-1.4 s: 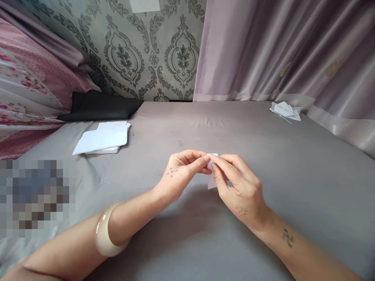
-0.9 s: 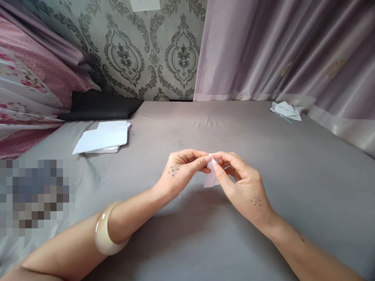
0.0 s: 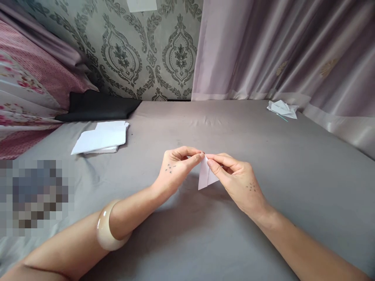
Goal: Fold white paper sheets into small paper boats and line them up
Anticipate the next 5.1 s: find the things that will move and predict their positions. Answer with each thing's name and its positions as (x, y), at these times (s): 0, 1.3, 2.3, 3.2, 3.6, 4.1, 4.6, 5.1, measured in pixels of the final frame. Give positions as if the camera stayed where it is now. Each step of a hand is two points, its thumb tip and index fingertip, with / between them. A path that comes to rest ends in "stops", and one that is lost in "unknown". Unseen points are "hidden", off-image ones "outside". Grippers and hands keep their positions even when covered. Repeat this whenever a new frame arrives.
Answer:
small folded white paper: (206, 173) (203, 159) (204, 159) (210, 152) (205, 155) (197, 147) (196, 148) (199, 151)
left hand: (205, 155)/(204, 157) (212, 137)/(203, 148) (205, 140)/(201, 149) (210, 145)/(211, 148) (210, 158)/(209, 154) (196, 150)/(196, 141) (198, 151)/(199, 142) (202, 151)/(199, 139)
right hand: (208, 162)/(203, 158) (204, 145)/(207, 153) (206, 147)/(203, 150) (215, 142)/(211, 145) (207, 148)/(204, 150) (199, 156)/(199, 142) (208, 157)/(202, 159) (209, 156)/(205, 157)

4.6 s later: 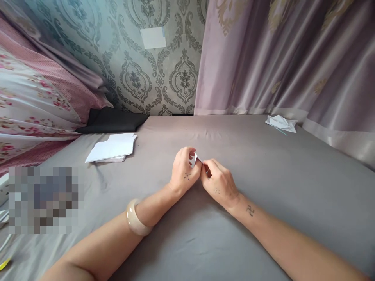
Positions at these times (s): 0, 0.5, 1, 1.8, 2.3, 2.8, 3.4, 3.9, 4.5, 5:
small folded white paper: (195, 159) (198, 162) (198, 162) (202, 165) (209, 162) (209, 169) (205, 162) (209, 170) (206, 168) (205, 171)
left hand: (197, 162)/(198, 153) (201, 162)/(198, 151) (200, 162)/(200, 153) (206, 160)/(201, 157) (207, 160)/(209, 161) (210, 162)/(209, 167) (204, 157)/(205, 160) (209, 162)/(209, 168) (204, 165)/(197, 173) (199, 168)/(199, 170)
right hand: (206, 167)/(201, 169) (207, 167)/(204, 168) (208, 165)/(204, 171) (208, 153)/(206, 158) (212, 153)/(211, 158) (209, 157)/(209, 162) (208, 161)/(207, 162) (208, 158)/(206, 162) (206, 166)/(208, 170) (210, 168)/(209, 169)

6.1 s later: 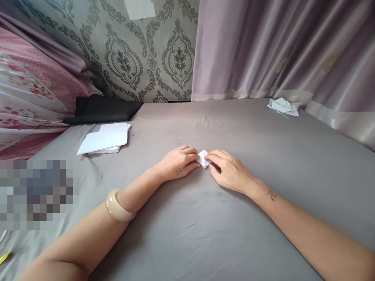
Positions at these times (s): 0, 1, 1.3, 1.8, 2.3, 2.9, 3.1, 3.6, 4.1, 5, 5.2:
left hand: (199, 165)/(201, 161) (197, 158)/(197, 161) (196, 156)/(196, 159) (197, 155)/(194, 159) (198, 156)/(193, 160) (197, 152)/(194, 159) (195, 154)/(194, 160) (194, 155)/(193, 160) (194, 156)/(193, 160) (193, 164)/(198, 164) (190, 163)/(194, 167)
right hand: (213, 164)/(203, 160) (211, 159)/(206, 163) (212, 156)/(211, 163) (211, 156)/(213, 163) (215, 156)/(217, 159) (209, 162)/(204, 163) (208, 164)/(205, 163) (207, 166)/(206, 163) (201, 168)/(198, 156) (202, 165)/(203, 154) (203, 161)/(204, 157)

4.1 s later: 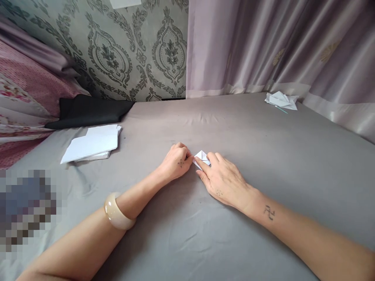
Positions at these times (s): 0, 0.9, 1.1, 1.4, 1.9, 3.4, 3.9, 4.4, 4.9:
left hand: (191, 157)/(189, 162) (190, 166)/(195, 166) (187, 165)/(191, 169) (190, 159)/(191, 161) (198, 160)/(193, 161) (194, 157)/(192, 163) stops
right hand: (198, 171)/(195, 158) (200, 167)/(200, 155) (200, 163)/(201, 158) (203, 155)/(203, 162) (206, 157)/(201, 154) (214, 156)/(212, 163) (208, 161)/(207, 164) (208, 156)/(208, 161) (207, 156)/(209, 161)

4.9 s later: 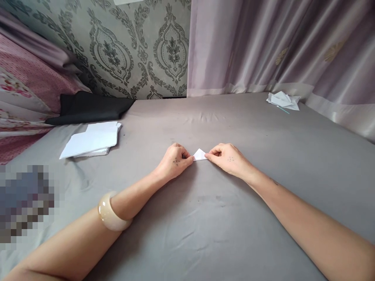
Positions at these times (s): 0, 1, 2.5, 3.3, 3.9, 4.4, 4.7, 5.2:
left hand: (193, 157)/(190, 162) (193, 157)/(203, 158) (179, 160)/(193, 156) (184, 162)/(195, 161) (188, 162)/(193, 157) (202, 162)/(200, 161) (199, 156)/(197, 160) (201, 158)/(198, 159)
right hand: (206, 154)/(209, 160) (211, 155)/(212, 158) (201, 166)/(196, 157) (214, 149)/(211, 156) (208, 160)/(208, 160) (206, 157)/(207, 154) (215, 149)/(214, 145) (207, 159)/(209, 159)

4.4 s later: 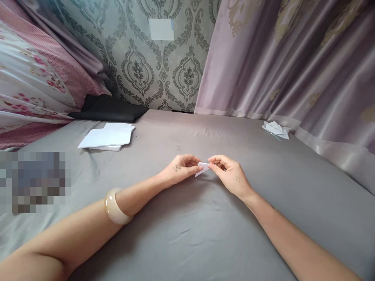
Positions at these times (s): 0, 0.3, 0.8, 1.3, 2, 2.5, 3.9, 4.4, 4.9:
small folded white paper: (203, 168) (203, 163) (206, 163) (207, 163) (208, 177) (208, 177) (203, 171) (202, 170) (202, 164)
left hand: (204, 168)/(202, 168) (203, 162)/(200, 165) (205, 163)/(201, 165) (206, 165)/(202, 168) (208, 173)/(205, 180) (210, 181)/(208, 184) (208, 164)/(205, 171) (208, 162)/(202, 169) (203, 164)/(199, 160)
right hand: (208, 164)/(209, 162) (217, 157)/(215, 155) (209, 165)/(210, 166) (209, 164)/(206, 167) (210, 180)/(207, 181) (213, 178)/(210, 185) (206, 167)/(202, 172) (202, 166)/(200, 173) (207, 165)/(207, 165)

